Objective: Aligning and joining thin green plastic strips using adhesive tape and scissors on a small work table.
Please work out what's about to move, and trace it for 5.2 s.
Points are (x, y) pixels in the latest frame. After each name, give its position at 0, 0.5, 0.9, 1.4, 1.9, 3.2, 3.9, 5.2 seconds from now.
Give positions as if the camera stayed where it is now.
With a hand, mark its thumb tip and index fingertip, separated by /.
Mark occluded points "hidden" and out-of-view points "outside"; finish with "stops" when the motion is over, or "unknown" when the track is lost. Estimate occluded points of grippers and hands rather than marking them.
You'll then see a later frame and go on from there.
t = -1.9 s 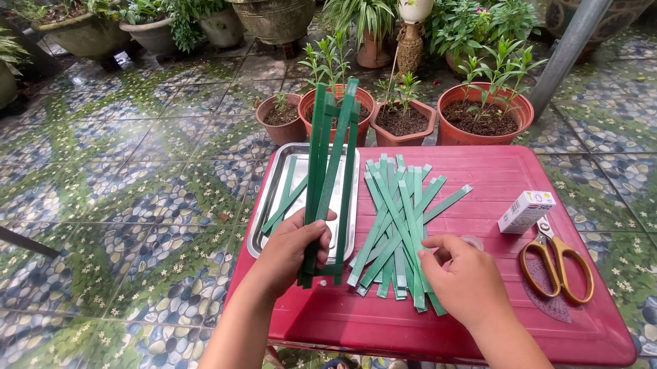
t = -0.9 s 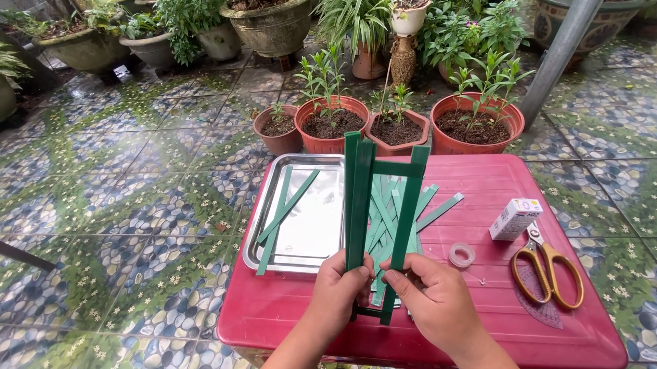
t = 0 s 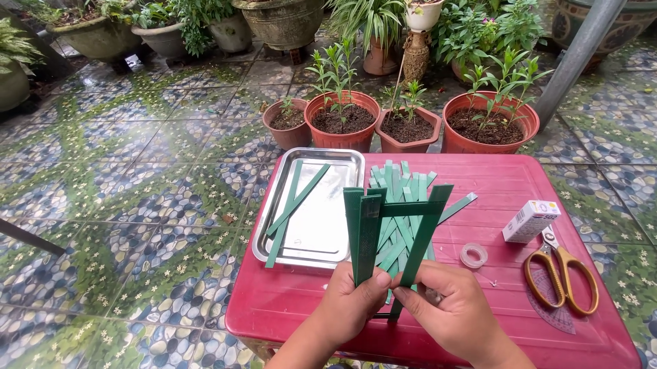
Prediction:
green strip ladder frame: (390, 246) (399, 251) (416, 258) (419, 255) (416, 248) (428, 245) (363, 246) (469, 231)
long dark green strip: (355, 241) (366, 246) hidden hidden hidden hidden (345, 248) (476, 243)
crumpled white tissue: (432, 295) (444, 289) (449, 301) hidden hidden hidden (458, 340) (454, 324)
left hand: (389, 275)/(368, 302) (399, 276)/(377, 310) (407, 290)/(394, 319) (409, 293)/(411, 309) (393, 296)/(413, 309) (411, 317)/(425, 300) (357, 278)/(359, 293) (331, 225)/(335, 225)
right hand: (395, 289)/(388, 284) (408, 285)/(406, 256) (387, 292)/(404, 288) (400, 283)/(399, 264) (404, 285)/(401, 254) (423, 282)/(409, 248) (420, 270)/(399, 270) (456, 240)/(437, 260)

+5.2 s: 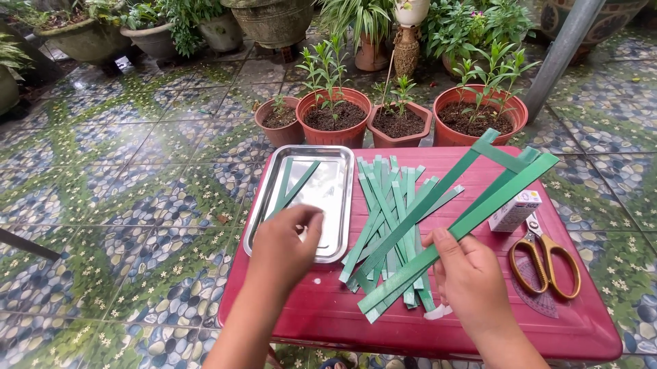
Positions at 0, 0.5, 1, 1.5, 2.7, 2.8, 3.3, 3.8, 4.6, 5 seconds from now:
green strip ladder frame: (452, 220) (448, 227) (448, 225) (446, 226) (411, 222) (412, 222) (327, 181) (302, 176) (352, 200) (337, 187)
long dark green strip: (459, 232) (454, 236) (455, 234) (451, 236) (425, 232) (424, 232) hidden hidden hidden hidden
pair of green strips: (287, 195) (284, 202) (282, 209) (285, 205) (284, 212) stops
crumpled white tissue: (438, 311) (437, 311) (438, 309) (439, 309) (423, 323) (425, 321) (572, 319) hidden hidden hidden
left hand: (319, 219)/(323, 219) (267, 227)/(274, 220) (275, 221)/(285, 204) (275, 212)/(264, 199) (405, 292)/(393, 239) (399, 286)/(392, 237) (320, 221)/(339, 216) (299, 211)/(319, 206) (334, 229)/(336, 221) (321, 216)/(329, 209)
right hand: (439, 230)/(422, 249) (438, 231)/(422, 248) (440, 228)/(422, 246) (438, 230)/(422, 246) (400, 253)/(395, 273) (403, 253)/(411, 280) (526, 245)/(551, 256) (534, 260)/(559, 279) (432, 264)/(430, 266) (375, 242)/(418, 239)

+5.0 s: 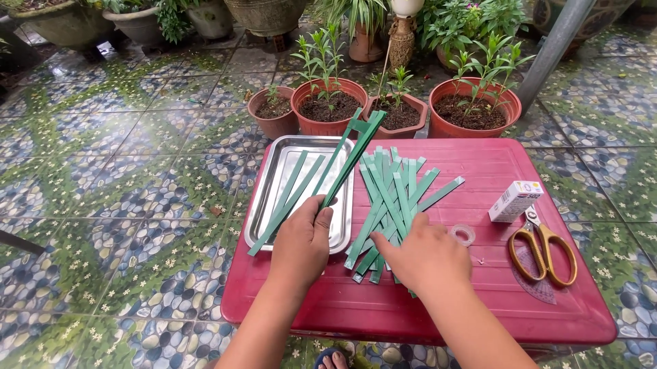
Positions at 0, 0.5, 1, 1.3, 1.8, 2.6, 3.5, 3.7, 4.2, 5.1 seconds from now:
green strip ladder frame: (341, 179) (311, 174) (309, 184) (343, 187) (387, 245) (380, 261) (374, 276) stops
long dark green strip: hidden hidden hidden hidden (362, 232) (348, 243) (332, 247) (329, 236) (338, 229) (341, 230)
green strip with taped end: hidden hidden hidden hidden (369, 232) (353, 246) (334, 280) stops
pile of green strips: (393, 213) (410, 209) (410, 205) (433, 207) stops
clear tape roll: (462, 235) (462, 235) (462, 235) (462, 235) (462, 235) (462, 235) (462, 235) (462, 235) (462, 235) (478, 230)
crumpled white tissue: hidden hidden hidden (433, 309) (424, 310) (416, 312) (417, 316) (416, 320) (406, 292) (386, 243)
left hand: (325, 208)/(332, 201) (312, 207)/(322, 197) (318, 214)/(323, 205) (335, 227)/(355, 230) (372, 243)/(392, 247) (356, 243)/(366, 247) (333, 242)/(339, 252) (330, 233)/(343, 237) (338, 231)/(354, 231) (340, 234)/(355, 234)
right hand: (378, 235)/(420, 231) (408, 213)/(428, 200) (421, 224)/(430, 213) (435, 239)/(425, 231) (406, 246)/(391, 253) (393, 249)/(399, 270) (388, 255)/(391, 245) (383, 255)/(389, 239) (410, 264)/(398, 232) (465, 232)/(466, 217)

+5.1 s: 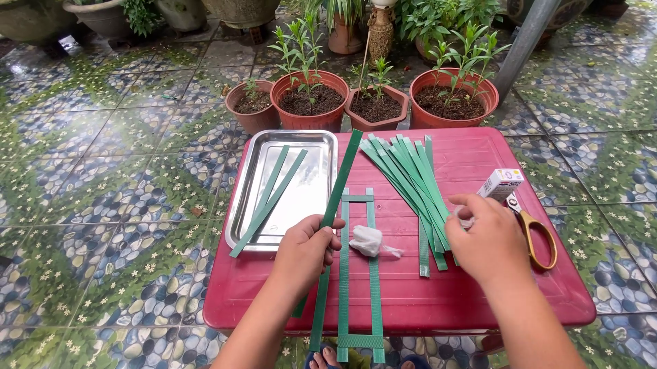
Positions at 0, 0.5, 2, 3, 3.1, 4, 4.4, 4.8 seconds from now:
long dark green strip: (326, 223) (332, 233) (373, 273) (353, 283) (351, 283) (330, 278) (335, 281) (334, 281)
clear tape roll: (464, 216) (441, 207) (414, 257) (411, 254) (408, 255) (372, 245) (378, 248) (382, 251)
left hand: (326, 228)/(341, 227) (337, 240)/(357, 215) (384, 251)/(389, 273) (388, 253)/(386, 258) (396, 260)/(393, 261) (366, 235)/(362, 246) (376, 242)/(365, 255) (377, 247)/(370, 255)
right hand: (450, 219)/(450, 204) (450, 207)/(441, 212) (403, 226)/(401, 239) (408, 223)/(401, 235) (406, 226)/(399, 233) (378, 258)/(375, 232) (373, 265)/(372, 234) (364, 269)/(374, 237)

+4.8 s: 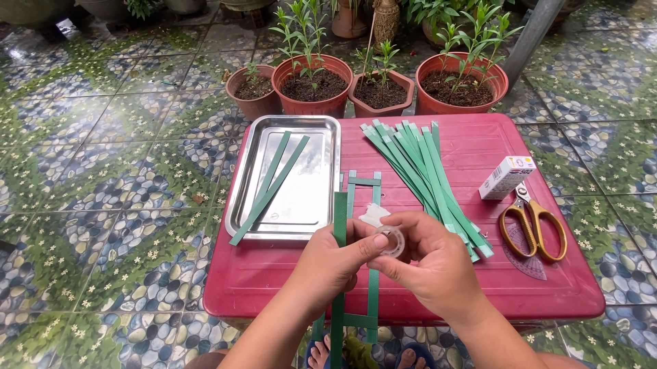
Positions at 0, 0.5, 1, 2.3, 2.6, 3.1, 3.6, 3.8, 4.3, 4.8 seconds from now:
right hand: (370, 260)/(380, 227) (369, 261)/(378, 227) (374, 258)/(381, 228) (369, 258)/(380, 223) (371, 258)/(381, 224) (367, 267)/(386, 234) (366, 268)/(398, 247) stops

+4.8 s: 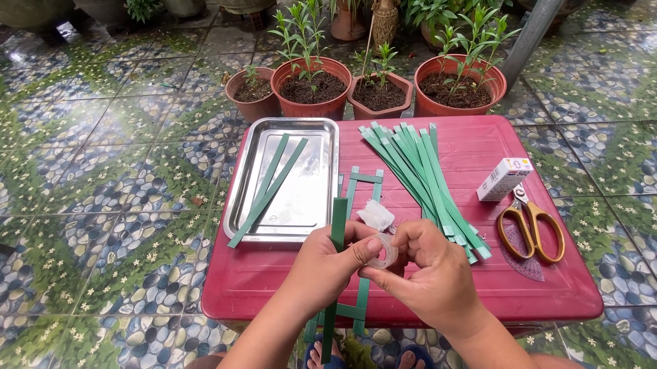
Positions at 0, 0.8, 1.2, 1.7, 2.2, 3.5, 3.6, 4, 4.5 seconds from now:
clear tape roll: (380, 250) (378, 248) (379, 248) (378, 247) (379, 248) (377, 245) (374, 243) (388, 229) (392, 235)
left hand: (378, 242)/(376, 249) (376, 239)/(378, 246) (378, 240)/(380, 243) (377, 239)/(377, 242) (378, 240)/(378, 243) (374, 238)/(373, 244) (374, 237)/(372, 241) (375, 235)/(374, 215) (377, 237)/(372, 241)
right hand: (364, 273)/(398, 251) (364, 272)/(394, 254) (363, 272)/(391, 242) (366, 268)/(403, 270) (364, 272)/(393, 246) (370, 263)/(401, 269) (366, 261)/(405, 272) (384, 240)/(392, 230) (388, 237)/(389, 223)

